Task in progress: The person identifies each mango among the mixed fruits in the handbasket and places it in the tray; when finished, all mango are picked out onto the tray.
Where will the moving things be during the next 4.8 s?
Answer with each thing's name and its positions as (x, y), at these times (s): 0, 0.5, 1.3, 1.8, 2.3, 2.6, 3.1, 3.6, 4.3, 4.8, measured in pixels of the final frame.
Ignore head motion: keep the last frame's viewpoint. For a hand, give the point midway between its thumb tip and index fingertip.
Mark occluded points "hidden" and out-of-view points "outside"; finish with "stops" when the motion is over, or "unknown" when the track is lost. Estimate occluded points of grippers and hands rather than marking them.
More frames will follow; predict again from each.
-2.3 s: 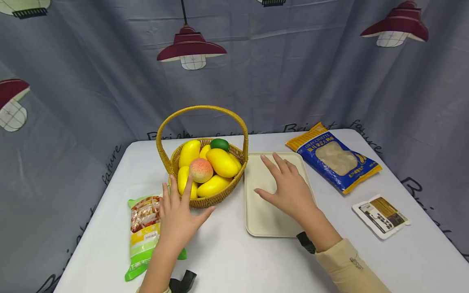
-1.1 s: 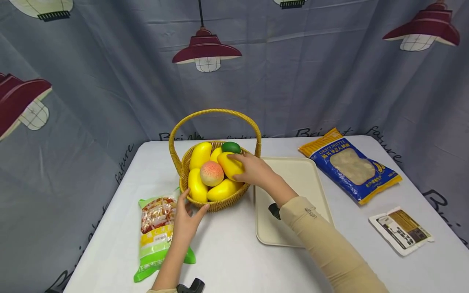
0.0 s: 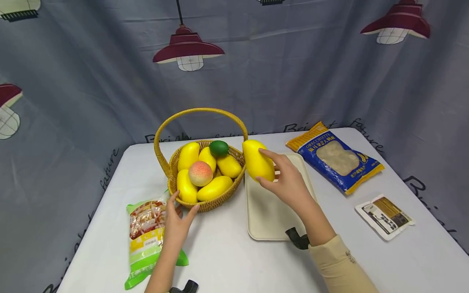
yellow mango: (258, 160) (264, 168) (253, 165) stops
right hand: (263, 165) (269, 165) (258, 161) (258, 161) (263, 156) (263, 154) (243, 156) (227, 162) stops

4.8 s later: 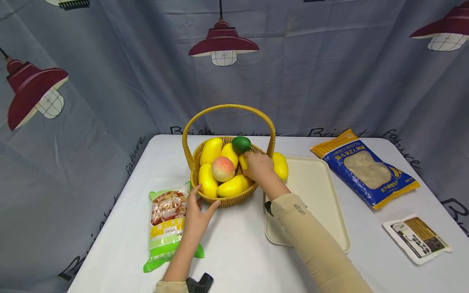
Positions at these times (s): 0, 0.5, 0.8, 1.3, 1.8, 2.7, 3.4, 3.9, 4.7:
yellow mango: (245, 162) (245, 159) (250, 160) (264, 166) (298, 157) (300, 168) stops
right hand: (249, 165) (249, 161) (253, 162) (268, 170) (304, 158) (308, 165) (306, 164) (307, 163) (291, 150)

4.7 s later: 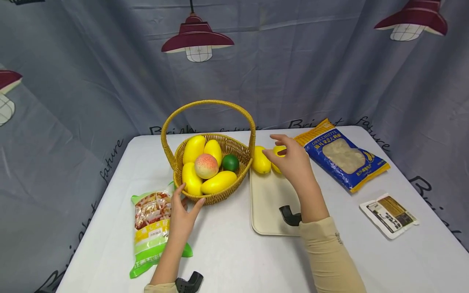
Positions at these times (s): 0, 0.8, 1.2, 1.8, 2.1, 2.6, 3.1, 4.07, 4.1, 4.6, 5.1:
yellow mango: (213, 151) (213, 151) (212, 150) (212, 150) (212, 150) (214, 147) (221, 136) (257, 146) (262, 145) (302, 153) (303, 160)
right hand: (271, 143) (222, 147) (217, 146) (213, 148) (214, 147) (216, 143) (223, 130) (264, 138) (269, 138) (312, 144) (311, 151)

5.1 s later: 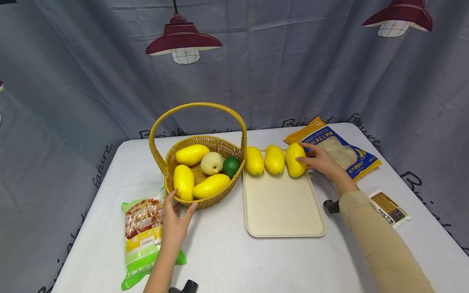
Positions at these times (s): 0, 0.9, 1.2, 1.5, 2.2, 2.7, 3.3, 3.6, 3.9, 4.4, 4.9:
right hand: (303, 149) (301, 149) (301, 150) (303, 149) (297, 138) (245, 151) (191, 168) (185, 172) (183, 173) (180, 174) (182, 171)

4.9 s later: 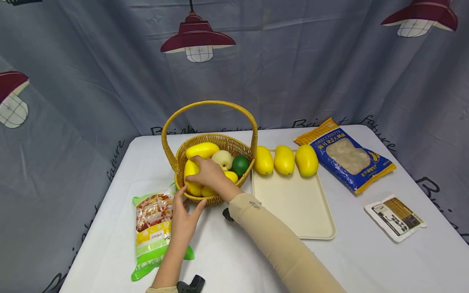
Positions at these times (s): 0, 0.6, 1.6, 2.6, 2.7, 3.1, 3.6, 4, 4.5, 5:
yellow mango: (193, 177) (198, 164) (233, 155) (277, 180) (275, 185) (271, 193) stops
right hand: (192, 168) (198, 153) (232, 143) (278, 169) (276, 173) (271, 181) (268, 184) (267, 183) (269, 181) (258, 167)

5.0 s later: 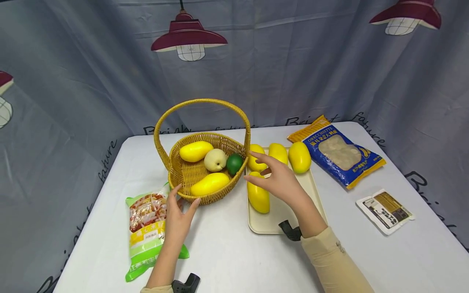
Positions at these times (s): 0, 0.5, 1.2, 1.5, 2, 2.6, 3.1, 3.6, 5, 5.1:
yellow mango: (210, 184) (210, 184) (206, 184) (205, 183) (205, 178) (226, 160) (272, 167) (289, 185) (281, 189) (280, 188)
right hand: (251, 165) (219, 166) (210, 180) (210, 182) (210, 177) (232, 159) (280, 167) (296, 184) (288, 187) (288, 187)

